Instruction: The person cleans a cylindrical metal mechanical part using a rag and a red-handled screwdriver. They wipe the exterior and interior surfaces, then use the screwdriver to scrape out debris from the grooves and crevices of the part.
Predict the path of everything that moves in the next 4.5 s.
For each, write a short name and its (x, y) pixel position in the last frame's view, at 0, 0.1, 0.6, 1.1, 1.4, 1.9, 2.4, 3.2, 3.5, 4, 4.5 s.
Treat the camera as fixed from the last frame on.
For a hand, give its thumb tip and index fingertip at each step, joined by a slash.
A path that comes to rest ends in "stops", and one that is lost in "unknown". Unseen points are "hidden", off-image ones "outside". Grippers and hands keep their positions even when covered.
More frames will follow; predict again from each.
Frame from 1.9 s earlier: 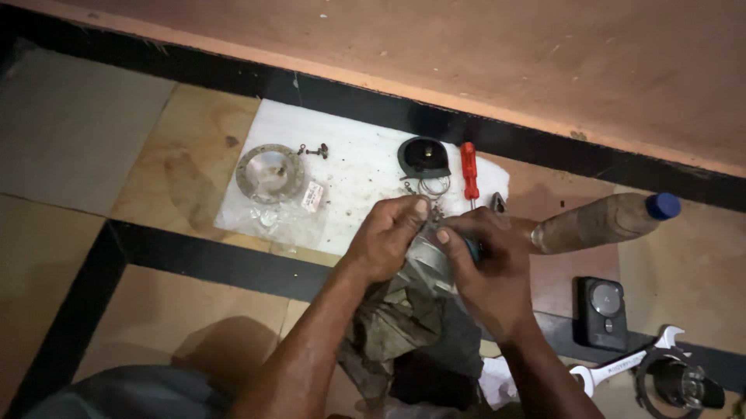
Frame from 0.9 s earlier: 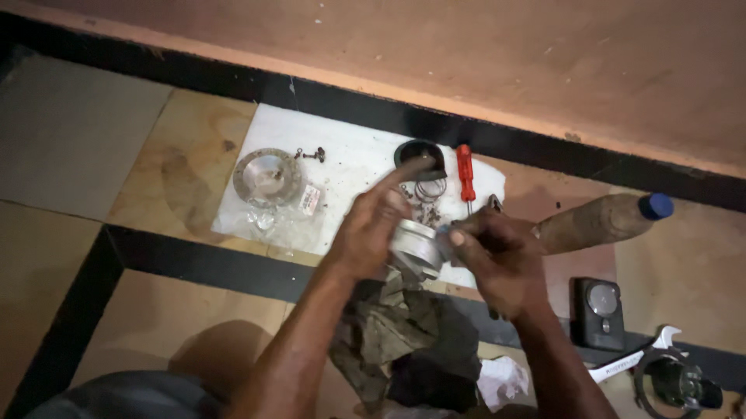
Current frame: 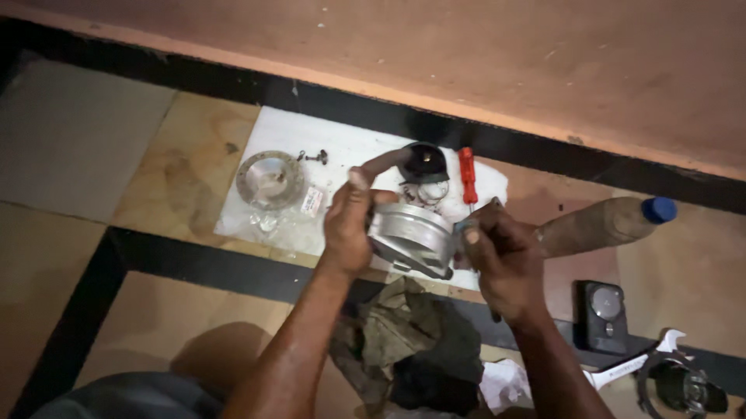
cylindrical silver metal part: (411, 239) (427, 252) (428, 263) (425, 261) (410, 249) (437, 267) (403, 238) (403, 235) (408, 231) (410, 235) (424, 245)
small blue-grey sandpaper piece: (463, 232) (440, 233) (432, 235) (448, 233) (457, 230) (444, 236) (459, 242) (460, 251) (465, 242) (463, 238) (468, 233)
left hand: (360, 173)/(408, 159) (404, 194)/(444, 178) (410, 201)/(447, 194) (391, 187)/(435, 189) (348, 182)/(401, 172) (422, 199)/(458, 200) (346, 198)/(391, 175) (350, 201)/(388, 184) (348, 202)/(390, 187) (359, 187)/(406, 180) (364, 182)/(415, 181)
right hand: (469, 227)/(465, 233) (455, 238)/(455, 244) (446, 241)/(448, 245) (457, 238)/(456, 240) (469, 231)/(460, 230) (452, 243)/(451, 244) (467, 246)/(457, 243) (469, 253)/(460, 247) (475, 244)/(471, 244) (471, 245)/(476, 248) (476, 239)/(480, 243)

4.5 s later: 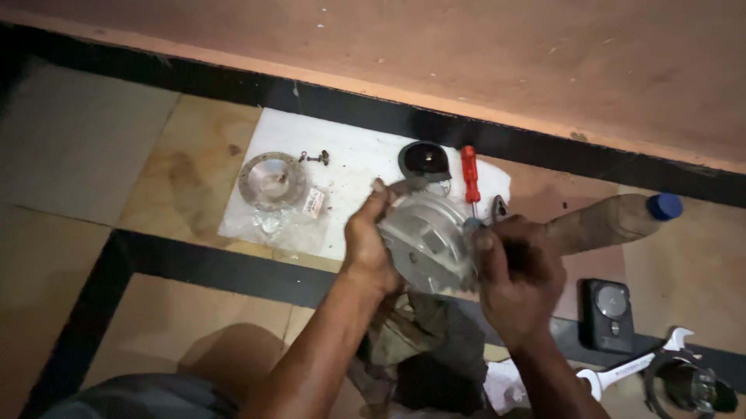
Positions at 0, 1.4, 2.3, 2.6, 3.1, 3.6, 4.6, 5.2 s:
cylindrical silver metal part: (428, 243) (401, 224) (421, 234) (405, 225) (413, 230) (408, 226) (423, 231) (426, 235)
small blue-grey sandpaper piece: (472, 230) (459, 238) (475, 217) (460, 230) (467, 236) (469, 243) (469, 243) (433, 244)
left hand: (367, 180)/(418, 178) (354, 204)/(397, 194) (359, 195)/(400, 184) (354, 194)/(395, 186) (357, 192)/(401, 182) (348, 198)/(392, 188) (374, 180)/(406, 196) (409, 204)/(428, 203)
right hand: (481, 237)/(485, 240) (462, 241)/(468, 237) (475, 231)/(480, 230) (464, 235)/(470, 236) (471, 233)/(464, 239) (482, 248)/(484, 249) (487, 226)/(482, 218) (447, 244)/(444, 238)

